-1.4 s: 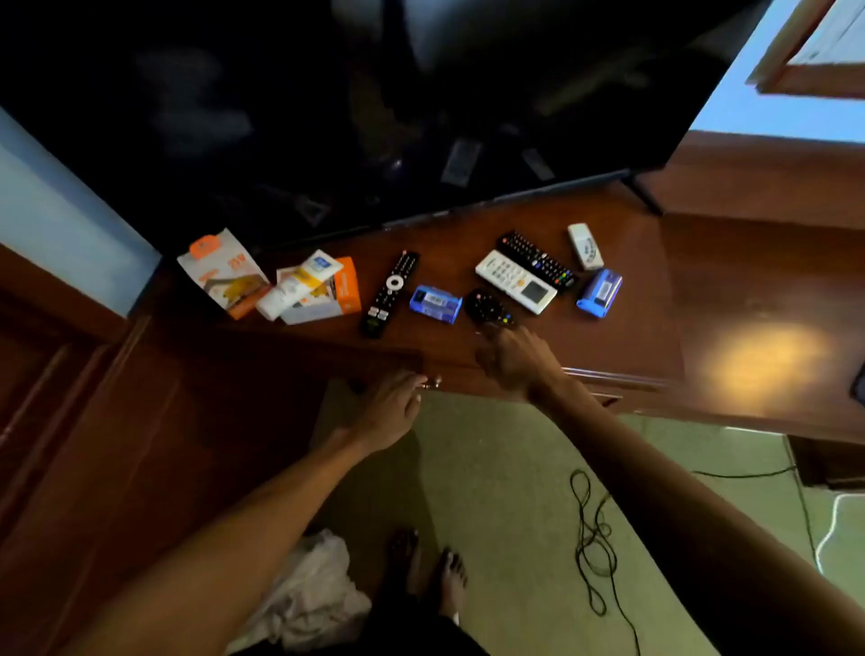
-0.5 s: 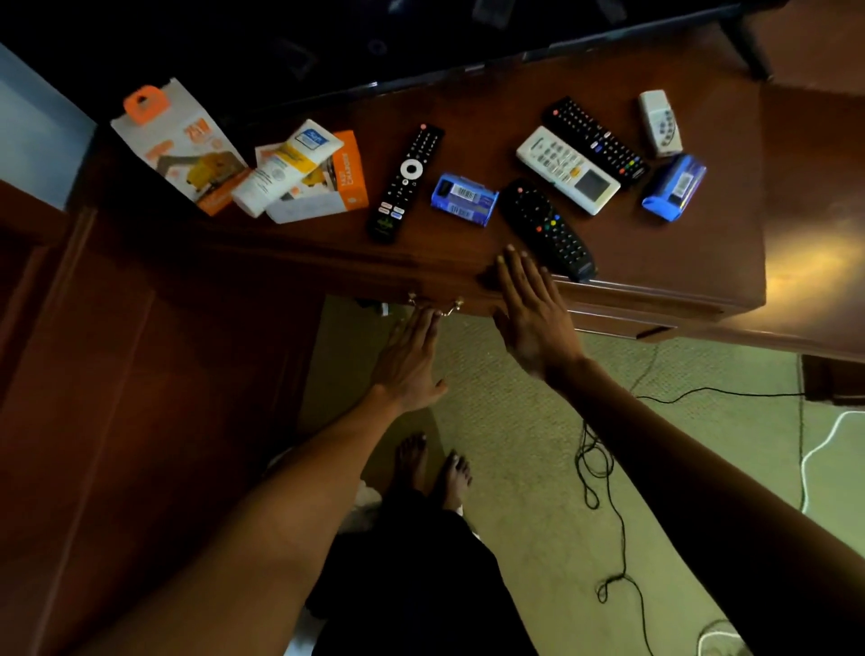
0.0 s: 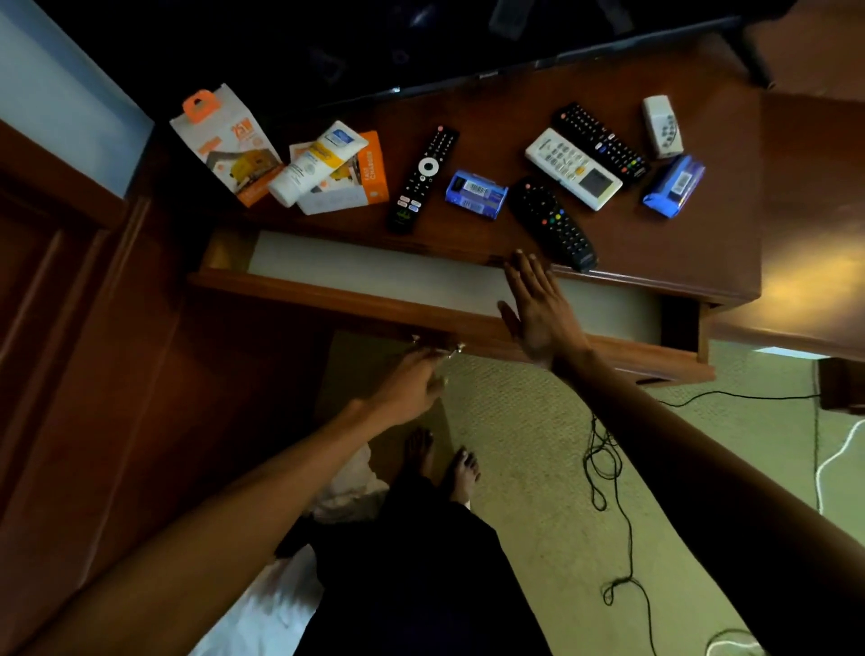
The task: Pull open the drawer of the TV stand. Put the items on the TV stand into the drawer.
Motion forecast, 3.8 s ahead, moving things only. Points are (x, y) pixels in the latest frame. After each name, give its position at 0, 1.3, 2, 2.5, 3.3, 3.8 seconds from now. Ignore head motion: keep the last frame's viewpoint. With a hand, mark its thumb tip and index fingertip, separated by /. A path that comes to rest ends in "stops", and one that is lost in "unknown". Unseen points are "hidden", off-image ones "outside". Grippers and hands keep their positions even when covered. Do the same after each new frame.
wooden drawer with white lining: (450, 300) (444, 328) stops
white and yellow tube: (318, 162) (318, 162) (318, 162) (334, 144) (322, 123) (259, 245)
slim black remote with white ring: (424, 177) (424, 177) (424, 177) (424, 177) (417, 167) (337, 258)
left hand: (446, 379)/(445, 351) (394, 400)/(389, 353) (340, 216)/(332, 189) (338, 154)/(347, 112) (341, 136)/(338, 102) (276, 260)/(277, 223)
right hand: (501, 303)/(512, 263) (474, 433)/(499, 382) (451, 275)/(467, 259) (438, 162)/(455, 137) (413, 130)/(431, 87) (314, 232)/(324, 175)

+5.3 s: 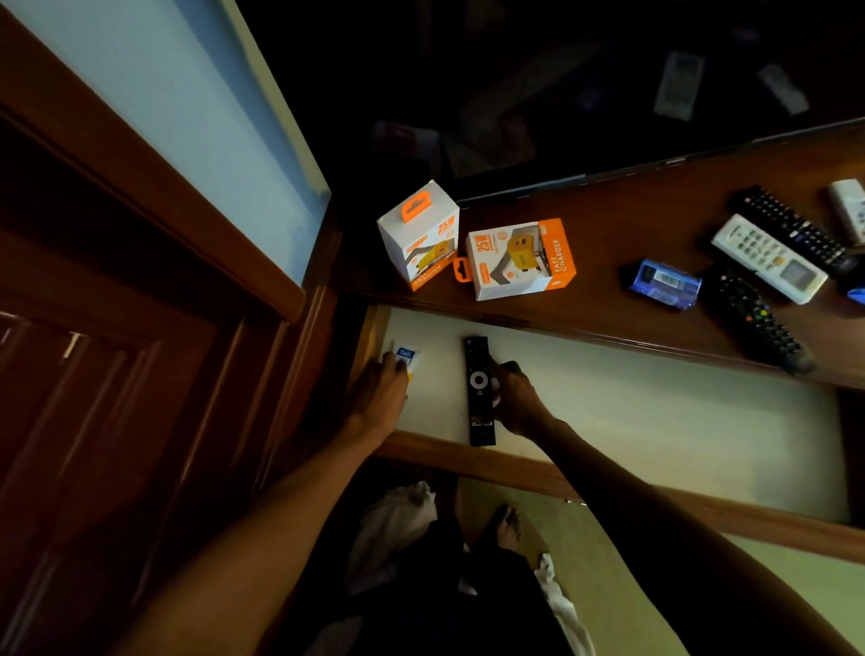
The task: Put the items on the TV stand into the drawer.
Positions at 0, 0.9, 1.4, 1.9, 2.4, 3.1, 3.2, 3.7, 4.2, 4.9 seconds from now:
slim black remote with white ring: (480, 390) (417, 377) (421, 370) stops
white and orange charger box: (420, 235) (420, 235) (420, 230) (434, 255) (484, 382) (475, 398) (474, 399) (452, 395) stops
white and orange charger box: (519, 258) (519, 258) (519, 258) (509, 270) (581, 376) (551, 396) (549, 397) (519, 400) (504, 407) (506, 408)
left hand: (406, 383)/(396, 356) (378, 363)/(374, 337) (409, 273)/(375, 229) (421, 275)/(410, 221) (474, 378)/(469, 349) (467, 368)/(469, 357) (476, 382)/(480, 353) (464, 404)/(471, 351) (456, 401)/(469, 355) (670, 308)/(683, 269)
right hand: (489, 414)/(485, 355) (418, 415)/(424, 353) (448, 335)/(456, 311) (502, 305)/(494, 228) (565, 407)/(586, 335) (525, 393)/(573, 365) (523, 396)/(571, 364) (504, 407)/(539, 355) (495, 416)/(524, 370) (740, 337)/(761, 300)

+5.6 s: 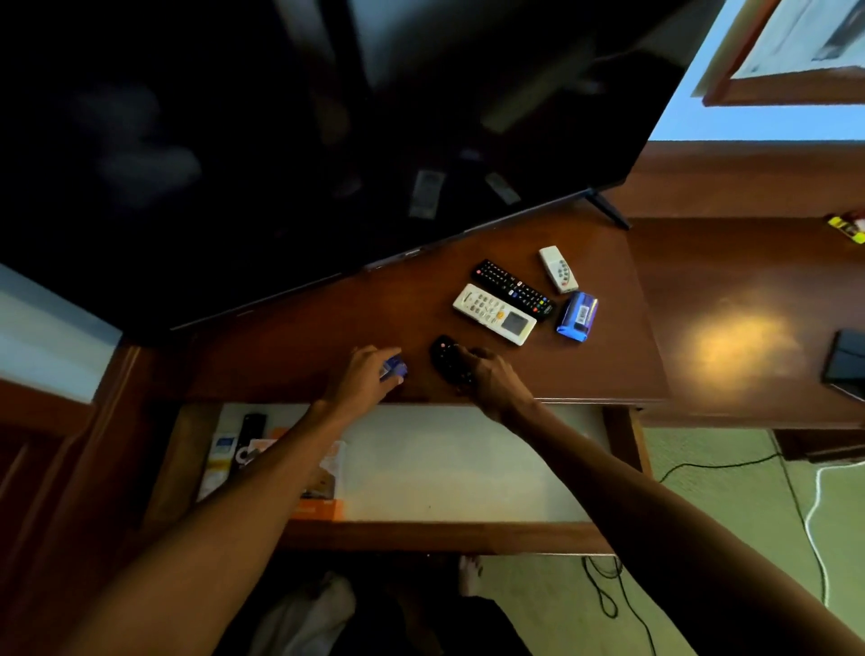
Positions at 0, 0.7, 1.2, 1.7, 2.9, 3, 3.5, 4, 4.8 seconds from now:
small blue pack: (389, 368) (310, 443) (306, 444) (317, 446) (384, 498) stops
rounded black remote: (462, 369) (383, 469) (360, 470) (349, 472) (360, 468) stops
white remote with display: (495, 314) (495, 314) (495, 314) (495, 314) (495, 314) (495, 314) (489, 312) (555, 323) (660, 354)
small blue pack: (577, 315) (577, 315) (577, 315) (577, 315) (577, 315) (577, 315) (577, 315) (577, 315) (573, 343)
left hand: (400, 378)/(397, 346) (312, 453)/(304, 419) (309, 450)/(301, 422) (320, 451)/(311, 424) (415, 455)/(411, 444) (423, 431)/(422, 429) (428, 294)/(430, 284) (496, 250)/(497, 237) (587, 373)/(584, 312)
right hand: (458, 386)/(453, 349) (368, 477)/(384, 445) (349, 469)/(372, 435) (363, 483)/(376, 444) (461, 478)/(469, 464) (465, 437)/(473, 437) (479, 316)/(481, 289) (548, 334)/(556, 297) (652, 363)/(661, 332)

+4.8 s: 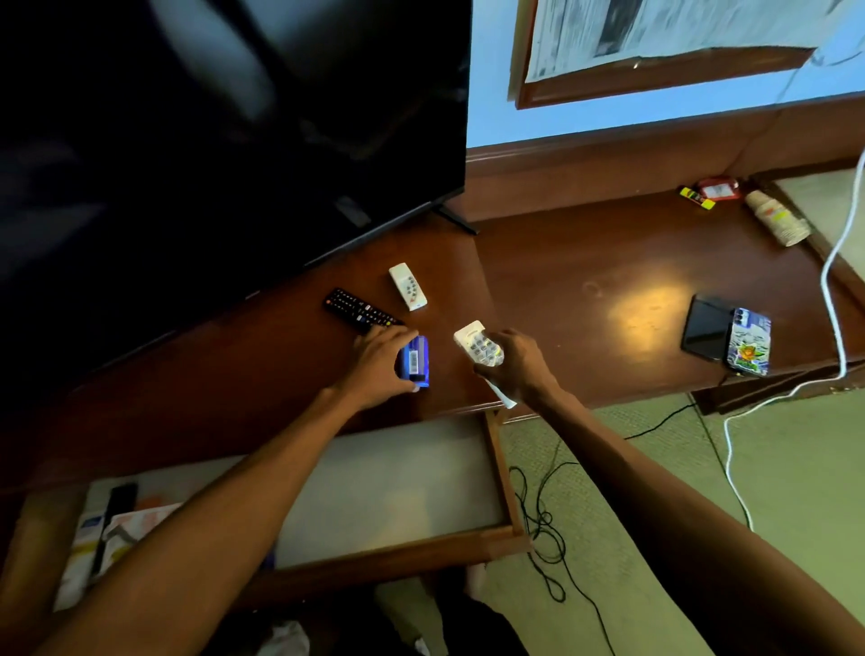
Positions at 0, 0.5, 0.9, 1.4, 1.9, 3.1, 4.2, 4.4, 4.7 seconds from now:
white remote with display: (487, 360) (373, 455) (354, 507) (335, 510) (315, 516) (306, 522) stops
small blue pack: (414, 361) (299, 482) (273, 523) (277, 542) stops
black remote with colored buttons: (362, 312) (362, 312) (362, 312) (362, 312) (362, 312) (364, 318) (299, 411) (295, 478) (320, 506)
small white remote: (408, 285) (408, 285) (408, 285) (408, 285) (408, 285) (398, 283) (364, 387) (364, 454) (379, 508)
left hand: (420, 391)/(414, 331) (301, 517)/(300, 446) (277, 553)/(281, 491) (278, 544)/(288, 511) (262, 525)/(274, 502) (356, 336)/(370, 291) (315, 429)/(304, 400) (308, 495)/(303, 459) (338, 518)/(328, 489)
right hand: (476, 371)/(487, 338) (356, 475)/(365, 431) (329, 518)/(350, 480) (316, 515)/(334, 477) (299, 520)/(319, 473) (402, 296)/(413, 272) (380, 395)/(382, 356) (389, 455)/(388, 412) (407, 506)/(408, 464)

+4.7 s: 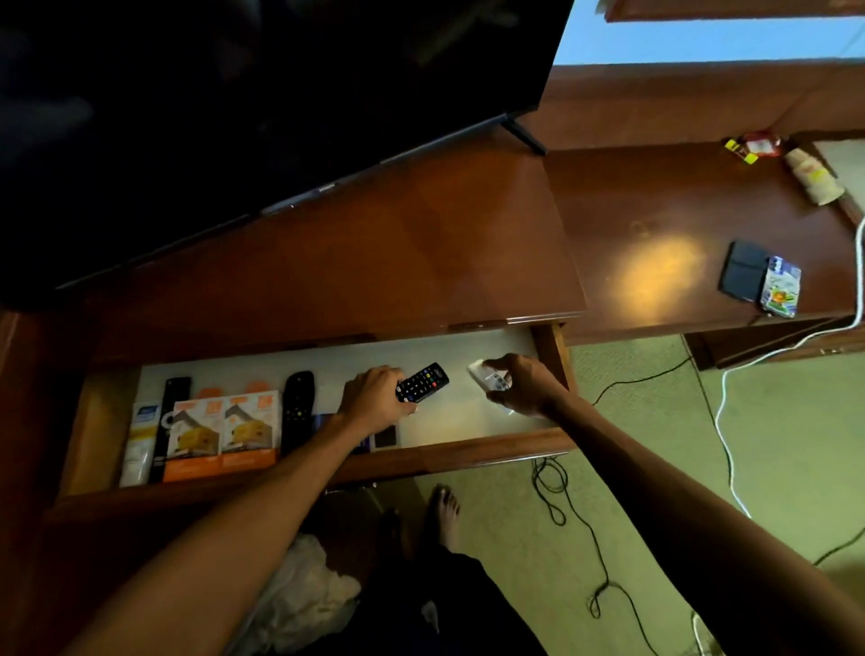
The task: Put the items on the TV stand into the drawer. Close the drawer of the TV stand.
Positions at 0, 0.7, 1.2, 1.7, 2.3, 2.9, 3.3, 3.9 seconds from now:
wooden drawer with white lining: (331, 417) (331, 417) (331, 417) (331, 417) (341, 412) (331, 392) (334, 364) (330, 355)
black remote with colored buttons: (412, 388) (444, 380) (428, 393) (416, 393) (357, 408) (357, 408) hidden hidden
small white remote: (491, 380) (499, 367) (482, 375) (448, 391) (320, 440) (320, 440) hidden hidden
left hand: (422, 404)/(407, 380) (453, 399)/(428, 368) (435, 397)/(432, 354) (412, 398)/(410, 355) (304, 509)/(313, 448) (274, 457)/(291, 392) (282, 377)/(273, 296) (279, 331)/(280, 294)
right hand: (490, 396)/(486, 362) (486, 393)/(491, 362) (464, 415)/(468, 369) (440, 430)/(435, 384) (400, 502)/(399, 417) (403, 446)/(397, 367) (395, 365)/(395, 286) (375, 344)/(378, 303)

